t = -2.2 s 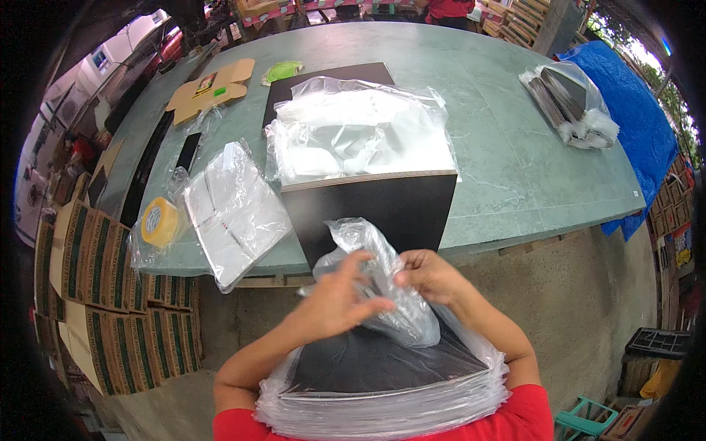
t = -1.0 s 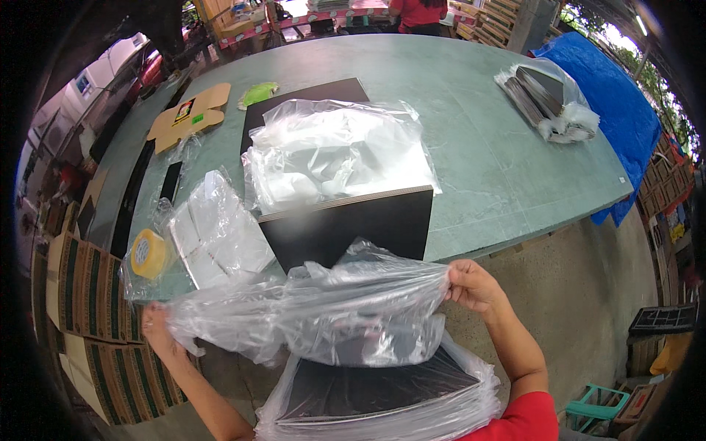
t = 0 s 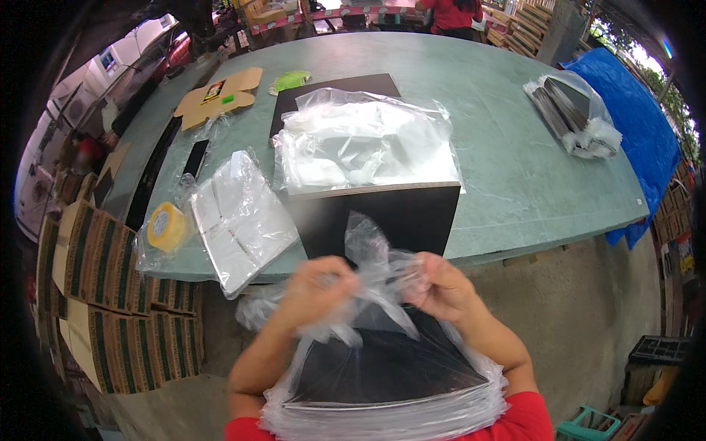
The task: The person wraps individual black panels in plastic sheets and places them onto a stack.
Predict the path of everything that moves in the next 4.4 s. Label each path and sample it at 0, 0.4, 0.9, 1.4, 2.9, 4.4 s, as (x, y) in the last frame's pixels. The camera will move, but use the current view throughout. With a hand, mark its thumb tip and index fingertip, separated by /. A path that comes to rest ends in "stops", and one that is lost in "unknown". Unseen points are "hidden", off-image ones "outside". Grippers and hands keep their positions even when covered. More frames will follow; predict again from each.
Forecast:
clear plastic bag: (370, 287) (373, 302) (391, 302) (380, 303) (377, 235) (375, 361)
clear plastic bag: hidden hidden hidden hidden (302, 303) (344, 308)
black panel with white back: (377, 232) (377, 232) (377, 232) (377, 232) (374, 258) (377, 360)
left hand: (342, 281)/(336, 284) (405, 323)/(402, 300) (373, 285)/(382, 283) (316, 295)/(319, 286) (275, 245)/(296, 203) (371, 261)/(377, 263)
right hand: (430, 267)/(426, 275) (461, 301)/(454, 263) (424, 287)/(411, 281) (451, 345)/(458, 333) (482, 226)/(461, 194) (377, 301)/(374, 304)

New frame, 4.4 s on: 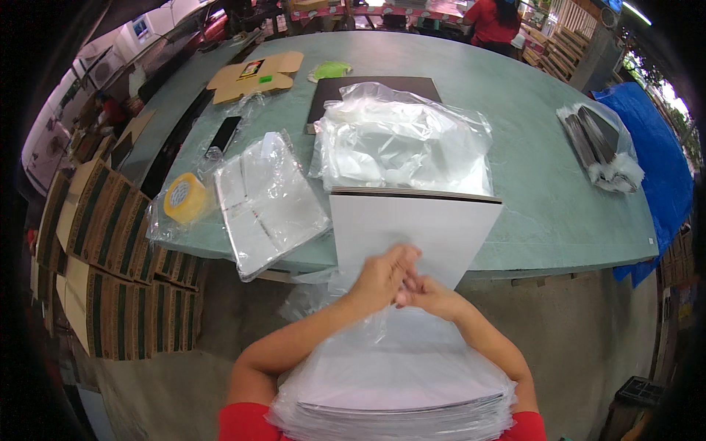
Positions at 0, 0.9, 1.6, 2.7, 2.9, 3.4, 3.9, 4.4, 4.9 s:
clear plastic bag: (364, 306) (372, 268) (389, 287) (395, 305) (419, 288) (427, 287) (464, 278) (428, 240) (403, 327)
black panel with white back: (408, 240) (408, 240) (408, 240) (408, 240) (408, 240) (408, 240) (408, 240) (412, 270) (394, 328)
left hand: (399, 263)/(404, 266) (322, 220)/(326, 235) (388, 284)/(380, 285) (370, 302)/(376, 293) (364, 335)/(355, 323) (345, 338)/(343, 329) (352, 329)/(343, 321) (301, 231)/(324, 203) (325, 299)/(329, 299)
right hand: (398, 304)/(393, 307) (415, 276)/(411, 286) (408, 255)/(406, 270) (434, 339)/(445, 339) (467, 292)/(472, 279) (455, 308)/(489, 287) (514, 227)/(518, 214) (505, 250)/(503, 221) (437, 310)/(437, 308)

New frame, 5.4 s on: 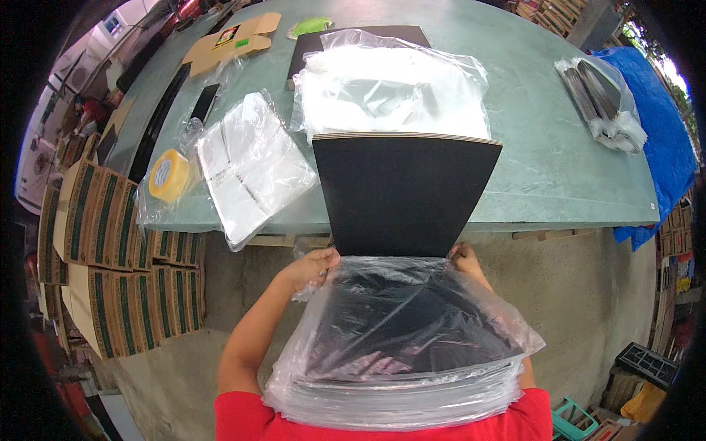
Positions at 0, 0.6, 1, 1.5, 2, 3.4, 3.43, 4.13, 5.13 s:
clear plastic bag: (408, 314) (385, 344) (400, 337) stops
clear plastic bag: hidden (295, 252) (355, 257) (382, 243) (392, 238) (382, 215) (385, 202) (419, 233) (367, 174)
black panel with white back: (403, 320) (388, 345) (400, 337) stops
left hand: (341, 263)/(338, 266) (375, 342)/(386, 335) (415, 213)/(421, 197) (370, 202)/(357, 204) (363, 238)/(351, 235) (282, 194)/(283, 199) (253, 178)/(256, 183) (376, 226)/(383, 237) (259, 160)/(253, 131)
right hand: (452, 259)/(450, 253) (434, 336)/(404, 328) (392, 251)/(385, 248) (431, 291)/(422, 268) (451, 211)/(445, 212) (472, 229)/(470, 238) (475, 231)/(474, 241) (435, 294)/(405, 298) (484, 197)/(473, 172)

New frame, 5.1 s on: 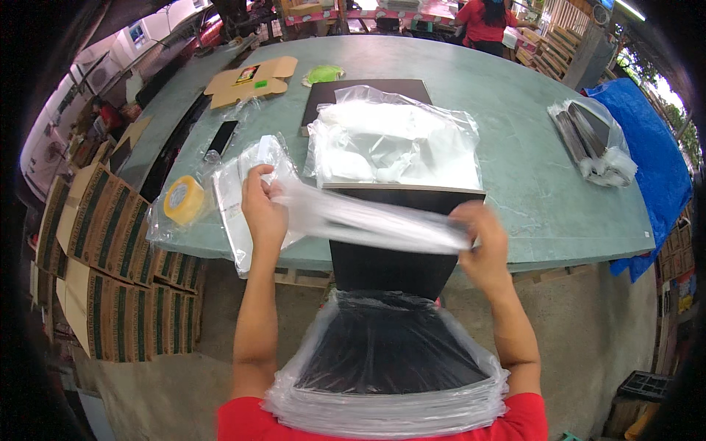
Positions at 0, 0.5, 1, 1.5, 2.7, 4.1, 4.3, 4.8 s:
clear plastic bag: (370, 218) (406, 233) (401, 254) (394, 314) (395, 350) stops
clear plastic bag: hidden hidden hidden hidden (430, 126) (364, 267) (382, 274) (364, 251)
black panel with white back: (399, 240) (401, 253) (400, 277) (394, 317) (395, 350) stops
left hand: (276, 199)/(274, 174) (298, 234)/(324, 206) (293, 248)/(311, 230) (330, 305)/(335, 300) (331, 305)/(335, 285) (329, 267)/(318, 269) (360, 284)/(350, 278) (274, 218)/(265, 209)
right hand: (469, 240)/(458, 218) (505, 247)/(493, 218) (503, 261)/(507, 246) (443, 304)/(444, 298) (474, 90)/(468, 91) (421, 251)/(418, 259) (419, 255)/(417, 261) (430, 275)/(425, 283)

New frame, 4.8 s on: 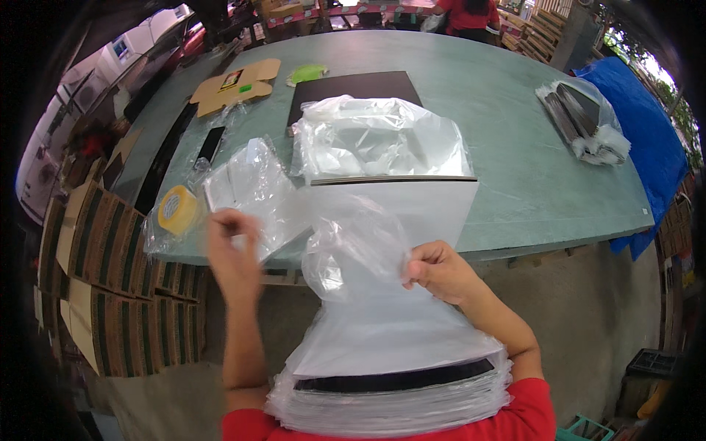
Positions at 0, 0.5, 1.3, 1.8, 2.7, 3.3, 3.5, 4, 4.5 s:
clear plastic bag: (347, 248) (358, 284) (421, 273) (390, 226) (393, 350) stops
clear plastic bag: hidden hidden hidden hidden hidden (383, 146) (390, 143) (389, 126) (424, 282)
black panel with white back: (392, 232) (392, 232) (392, 232) (382, 260) (393, 353) (392, 344) stops
left hand: (253, 224)/(243, 216) (334, 216)/(349, 235) (341, 327)/(333, 321) (287, 235)/(305, 207) (369, 344)/(380, 330) (355, 315)/(356, 309) (352, 313)/(353, 309) (341, 310)/(339, 297) (357, 285)/(361, 286)
right hand: (417, 266)/(413, 275) (397, 316)/(391, 318) (488, 211)/(482, 194) (487, 229)/(481, 207) (407, 339)/(392, 325) (432, 171)/(435, 166) (434, 156)/(439, 155) (447, 109)/(448, 105) (505, 188)/(472, 203)

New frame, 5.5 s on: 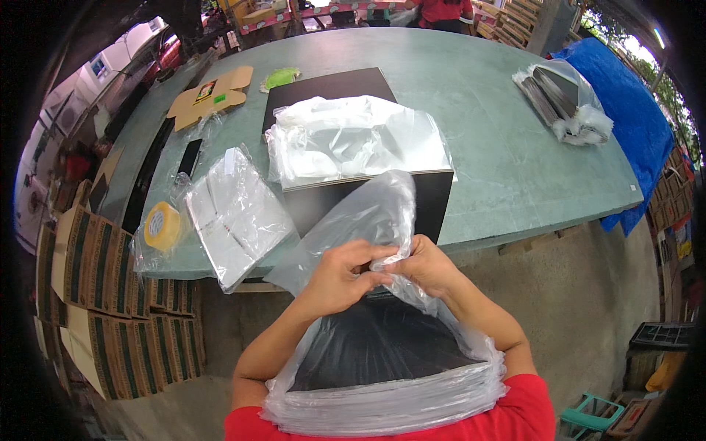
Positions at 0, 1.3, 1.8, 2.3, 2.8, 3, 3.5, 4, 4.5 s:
clear plastic bag: (364, 237) (356, 276) (345, 270) (375, 300) (369, 277) (404, 248) (382, 241) (371, 288) (381, 325)
black panel with white back: (370, 215) (370, 215) (370, 215) (370, 215) (370, 215) (370, 215) (367, 243) (373, 293) (386, 325)
left hand: (380, 281)/(391, 254) (381, 281)/(375, 280) (387, 325)/(382, 307) (342, 269)/(355, 266) (305, 305)/(301, 304) (335, 324)/(321, 321) (278, 244)/(289, 206) (287, 293)/(302, 272) (308, 327)/(322, 317)
right hand: (381, 262)/(377, 261) (386, 257)/(388, 265) (416, 254)/(412, 233) (406, 320)/(396, 337) (439, 282)/(442, 276) (477, 190)/(482, 171) (489, 228)/(467, 201) (458, 277)/(446, 264) (495, 281)/(465, 289)

